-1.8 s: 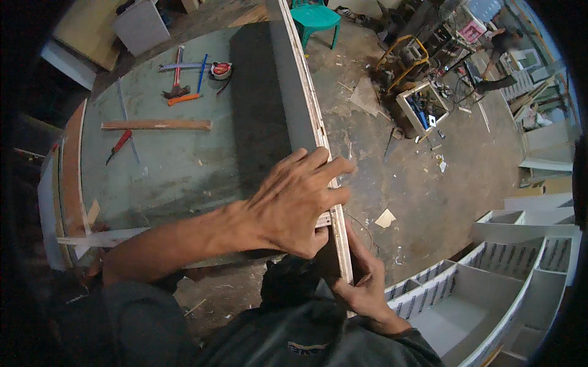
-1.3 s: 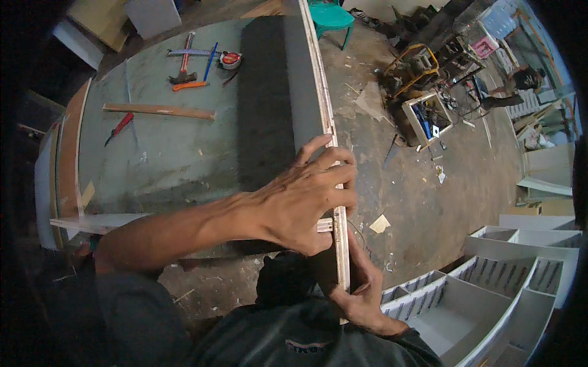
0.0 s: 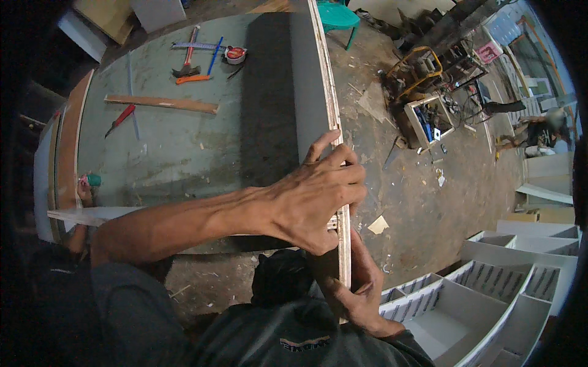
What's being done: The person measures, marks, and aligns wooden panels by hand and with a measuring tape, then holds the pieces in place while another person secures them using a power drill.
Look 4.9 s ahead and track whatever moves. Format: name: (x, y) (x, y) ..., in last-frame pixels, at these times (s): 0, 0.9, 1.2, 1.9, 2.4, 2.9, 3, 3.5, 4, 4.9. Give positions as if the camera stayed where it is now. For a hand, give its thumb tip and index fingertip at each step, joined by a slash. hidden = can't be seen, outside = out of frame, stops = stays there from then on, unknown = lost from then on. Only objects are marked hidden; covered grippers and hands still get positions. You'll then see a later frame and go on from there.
shorter plywood panel: (115, 214) (103, 217) (102, 219) (229, 232) stops
left hand: (333, 229)/(344, 207) (332, 223)/(356, 192) (332, 222)/(355, 191) stops

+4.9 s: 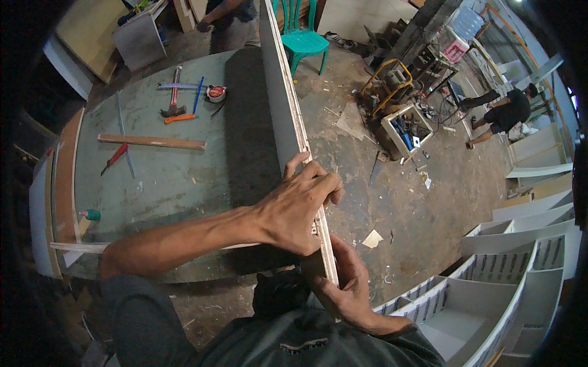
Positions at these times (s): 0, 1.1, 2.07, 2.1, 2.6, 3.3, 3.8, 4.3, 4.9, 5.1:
long plywood panel with grey and brown faces: (294, 133) (298, 131) (284, 114) (286, 113) (286, 113) (284, 108) (285, 104) (279, 107) (288, 114) (287, 113)
shorter plywood panel: (228, 248) (229, 246) (104, 250) (104, 248) (99, 251) (117, 248) (120, 248) (107, 249) (100, 248) (94, 251)
left hand: (320, 230)/(330, 200) (320, 229)/(332, 200) (328, 229)/(338, 195) (327, 230)/(338, 196) (322, 232)/(334, 198) (332, 225)/(342, 193) (330, 222)/(344, 188) (328, 229)/(338, 197) (320, 227)/(328, 196) (319, 232)/(325, 196)

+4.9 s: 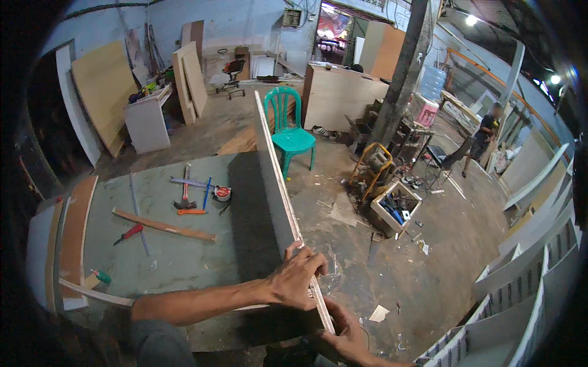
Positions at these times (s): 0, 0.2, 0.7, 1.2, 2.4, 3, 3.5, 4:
shorter plywood panel: (124, 302) (120, 301) (119, 301) (245, 304) stops
left hand: (319, 297)/(322, 272) (319, 300)/(319, 273) (314, 299)/(314, 271) (308, 297)/(311, 270) stops
right hand: (317, 329)/(324, 299) (314, 331)/(320, 299) (312, 332)/(318, 297) (310, 330)/(317, 296) stops

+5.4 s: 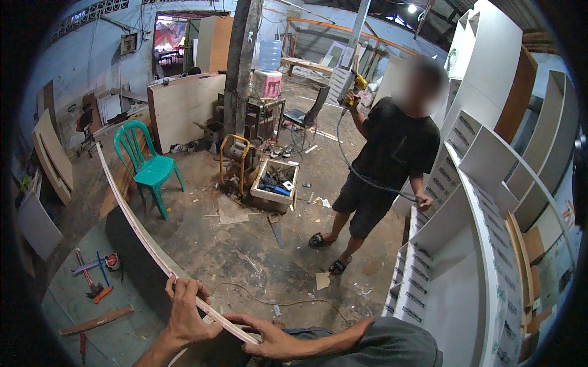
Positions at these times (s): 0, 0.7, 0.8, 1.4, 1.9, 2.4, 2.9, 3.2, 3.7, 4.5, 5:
shorter plywood panel: (178, 355) (179, 356) (179, 355) outside hidden outside (175, 352) stops
left hand: (217, 319)/(202, 296) (216, 320)/(202, 296) (217, 320)/(202, 296) (224, 315)/(207, 293) (248, 298)/(226, 272) (249, 300)/(226, 276) (221, 313)/(205, 291) (216, 316)/(202, 294) (213, 314)/(200, 291) stops
right hand: (243, 348)/(223, 315) (244, 349)/(224, 316) (243, 349)/(224, 316) (247, 349)/(228, 313) (257, 319)/(249, 290) (248, 325)/(237, 296) (242, 340)/(225, 310) (239, 345)/(221, 313) (237, 343)/(218, 312) (238, 343)/(218, 313) (235, 347)/(218, 312)

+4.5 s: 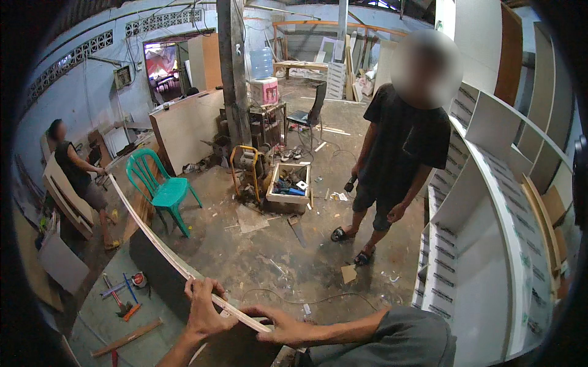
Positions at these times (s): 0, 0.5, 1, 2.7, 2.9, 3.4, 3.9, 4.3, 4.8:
shorter plywood panel: (198, 351) (197, 352) (224, 318) (194, 350) (195, 351) (199, 349) (192, 354) (209, 324) (179, 366)
left hand: (236, 315)/(219, 294) (233, 314)/(216, 293) (233, 318)/(216, 300) (228, 314)/(212, 296) (228, 316)/(213, 298) (231, 318)/(215, 299) (225, 320)/(213, 300) (222, 322)/(196, 301) (220, 325)/(211, 320)
right hand: (259, 338)/(239, 311) (256, 342)/(238, 310) (281, 348)/(268, 315) (275, 350)/(265, 324) unknown

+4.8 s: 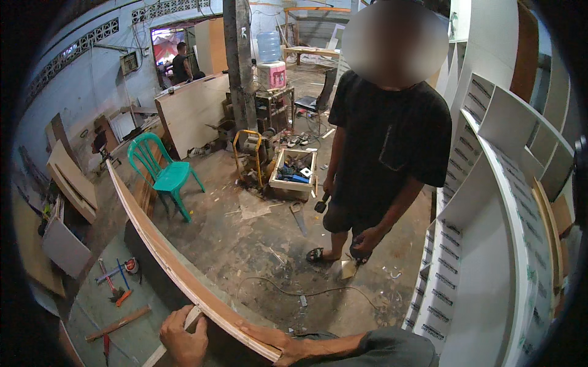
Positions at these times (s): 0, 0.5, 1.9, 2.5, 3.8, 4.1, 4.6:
shorter plywood panel: (156, 355) (154, 361) outside outside outside stops
left hand: (199, 318)/(191, 312) (204, 319)/(198, 307) (216, 320)/(204, 311) (216, 319)/(204, 306) (212, 322)/(203, 316) (211, 322)/(202, 314) (207, 323)/(203, 313)

